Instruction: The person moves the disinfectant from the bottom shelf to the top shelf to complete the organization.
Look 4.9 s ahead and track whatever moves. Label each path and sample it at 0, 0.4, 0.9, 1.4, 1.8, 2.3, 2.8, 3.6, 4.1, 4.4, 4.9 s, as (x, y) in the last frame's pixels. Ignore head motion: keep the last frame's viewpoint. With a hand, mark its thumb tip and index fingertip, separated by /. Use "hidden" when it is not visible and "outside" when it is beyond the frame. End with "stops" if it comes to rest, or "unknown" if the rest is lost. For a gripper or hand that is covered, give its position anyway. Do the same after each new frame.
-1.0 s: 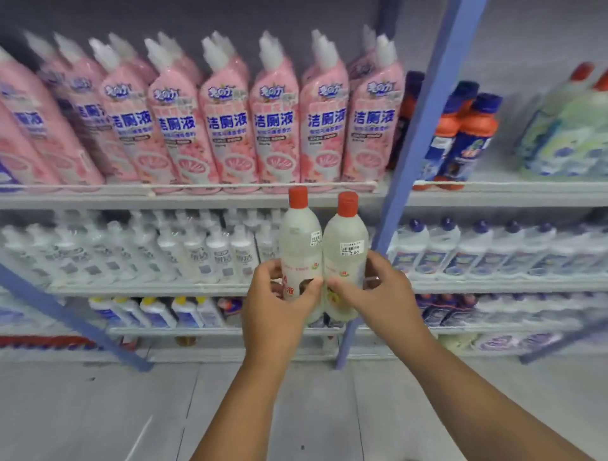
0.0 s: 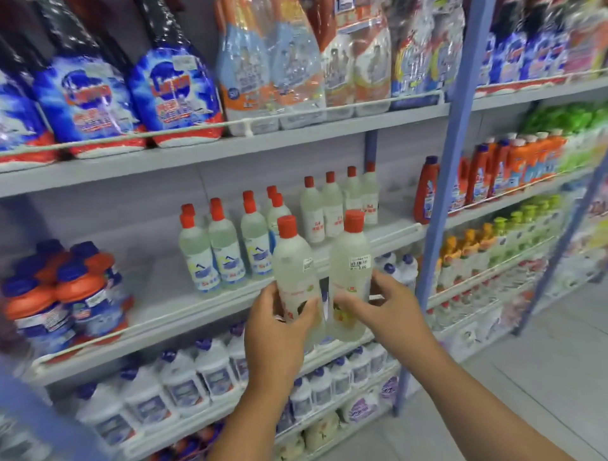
red-capped 84 disinfectant bottle: (295, 276) (325, 217) (326, 216) (322, 219) (321, 218) (318, 218) (322, 222) stops
red-capped 84 disinfectant bottle: (350, 276) (358, 218) (348, 208) (344, 214) (342, 213) (340, 212) (342, 219) stops
left hand: (318, 301)/(297, 286) (339, 232)/(321, 222) (340, 224)/(318, 222) (341, 237)/(321, 228) (337, 238)/(322, 235) (334, 239)/(317, 236) (342, 258)/(319, 247) outside outside outside outside
right hand: (338, 295)/(343, 276) (350, 231)/(353, 220) (344, 224)/(344, 212) (342, 239)/(348, 219) (342, 239)/(342, 221) (342, 236)/(340, 225) (355, 249)/(353, 238) (234, 451)/(218, 397) outside outside outside

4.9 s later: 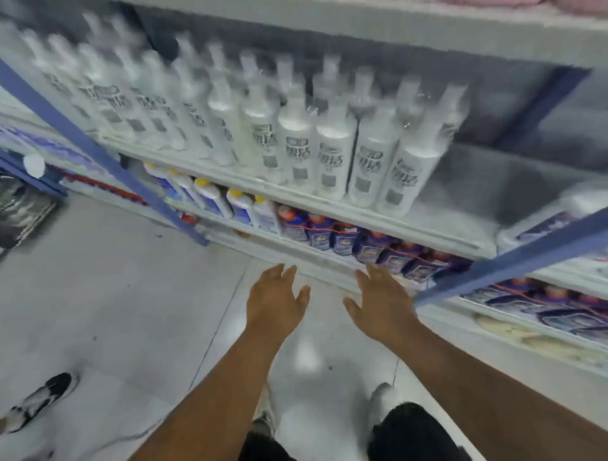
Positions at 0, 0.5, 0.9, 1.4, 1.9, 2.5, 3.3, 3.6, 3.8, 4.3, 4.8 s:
red-capped 84 disinfectant bottle: hidden (303, 258) (304, 250) (304, 249) (291, 277) (243, 251) outside hidden hidden hidden hidden
red-capped 84 disinfectant bottle: hidden (323, 265) (331, 260) (332, 258) (321, 280) (293, 262) hidden hidden hidden hidden hidden
left hand: (305, 285)/(290, 263) (300, 277)/(293, 264) (309, 258)/(297, 246) (308, 258)/(302, 249) (296, 291)/(287, 279) (260, 278)/(240, 255) outside unknown
right hand: (345, 295)/(358, 267) (325, 288)/(337, 274) (324, 265)/(337, 259) (325, 261)/(335, 253) (316, 286)/(322, 282) (283, 276)/(296, 261) unknown

